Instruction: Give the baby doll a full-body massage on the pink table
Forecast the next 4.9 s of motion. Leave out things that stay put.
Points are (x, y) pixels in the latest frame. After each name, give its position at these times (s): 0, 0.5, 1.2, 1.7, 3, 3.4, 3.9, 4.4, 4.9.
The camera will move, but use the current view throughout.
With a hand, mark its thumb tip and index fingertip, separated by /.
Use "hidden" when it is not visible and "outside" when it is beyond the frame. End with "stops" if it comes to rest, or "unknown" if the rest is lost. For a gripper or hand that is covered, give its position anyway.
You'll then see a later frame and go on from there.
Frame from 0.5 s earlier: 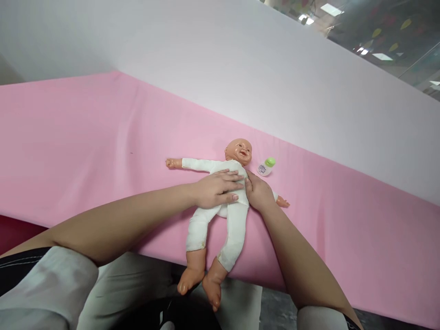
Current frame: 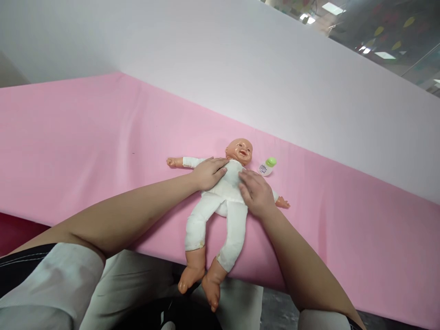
left hand: (227, 168)/(231, 161) (227, 168)/(230, 161) (233, 188)/(237, 188) (233, 182)/(243, 178) (223, 167)/(226, 162) (199, 165)/(202, 159) (188, 156)/(180, 151) (190, 147)/(188, 145) (187, 149)/(186, 146)
right hand: (240, 186)/(236, 176) (218, 219)/(214, 189) (251, 181)/(242, 169) (249, 181)/(242, 168) (238, 182)/(238, 170) (258, 187)/(260, 179) (274, 196)/(277, 191) (286, 181)/(285, 176) (285, 187)/(283, 181)

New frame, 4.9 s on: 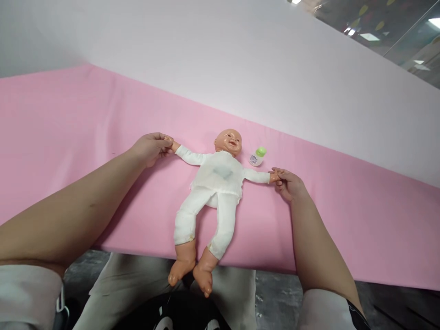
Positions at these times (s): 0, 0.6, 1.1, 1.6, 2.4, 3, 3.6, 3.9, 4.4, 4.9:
right hand: (277, 175)/(274, 170) (275, 171)/(275, 172) (273, 176)/(276, 173) (277, 171)/(275, 172) (274, 168)/(274, 177) (270, 178)/(272, 176) (273, 172)/(270, 173) (272, 178)/(271, 170) (268, 177)/(269, 174) (270, 174)/(271, 173)

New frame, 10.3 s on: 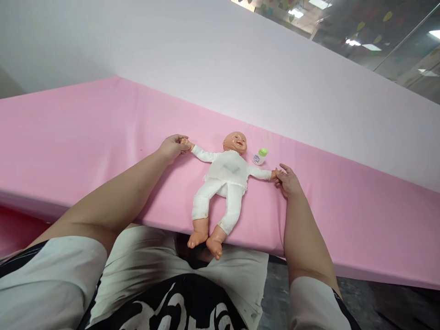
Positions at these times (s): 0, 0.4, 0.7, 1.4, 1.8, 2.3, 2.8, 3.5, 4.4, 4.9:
left hand: (191, 148)/(189, 140) (192, 146)/(188, 139) (194, 142)/(189, 133) (219, 171)/(228, 168) (196, 145)/(192, 141) (197, 148)/(191, 137) (215, 171)/(225, 168) (195, 146)/(189, 144) (218, 170)/(222, 164) (197, 146)/(193, 146)
right hand: (274, 172)/(279, 165) (276, 170)/(282, 164) (279, 165)/(287, 159) (239, 181)/(230, 174) (271, 164)/(277, 160) (267, 166)/(281, 159) (243, 180)/(235, 173) (266, 171)/(276, 165) (243, 181)/(241, 175) (268, 169)/(273, 166)

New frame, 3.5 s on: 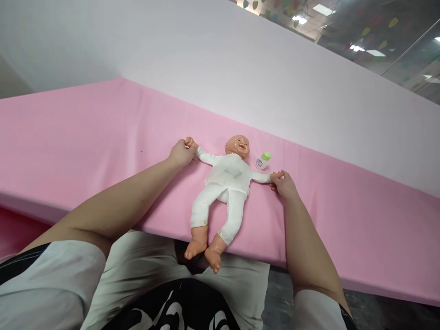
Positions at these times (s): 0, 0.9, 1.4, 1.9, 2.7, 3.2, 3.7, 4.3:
left hand: (197, 148)/(191, 146) (219, 174)/(224, 167) (199, 148)/(195, 149) (216, 161)/(214, 157) (201, 147)/(198, 147) (208, 155)/(207, 150) (217, 177)/(223, 175) (198, 149)/(195, 147)
right hand: (269, 175)/(279, 169) (245, 185)/(243, 179) (271, 174)/(276, 170) (256, 178)/(260, 168) (273, 170)/(283, 165) (266, 175)/(276, 164) (245, 189)/(241, 184) (272, 171)/(275, 168)

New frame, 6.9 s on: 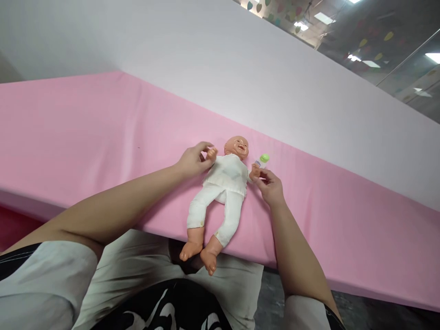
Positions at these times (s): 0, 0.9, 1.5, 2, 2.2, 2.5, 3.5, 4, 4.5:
baby doll with white cloth body: (227, 181) (235, 183) stops
left hand: (213, 161)/(214, 150) (216, 192)/(231, 182) (223, 184)/(234, 173) (222, 186)/(230, 178) (224, 203)/(232, 198) (223, 207)/(236, 206) (222, 188)/(232, 183) (226, 202)/(236, 201) (221, 173)/(222, 175)
right hand: (254, 178)/(255, 169) (272, 175)/(283, 173) (251, 175)/(246, 165) (258, 172)/(263, 164) (275, 171)/(280, 168) unknown

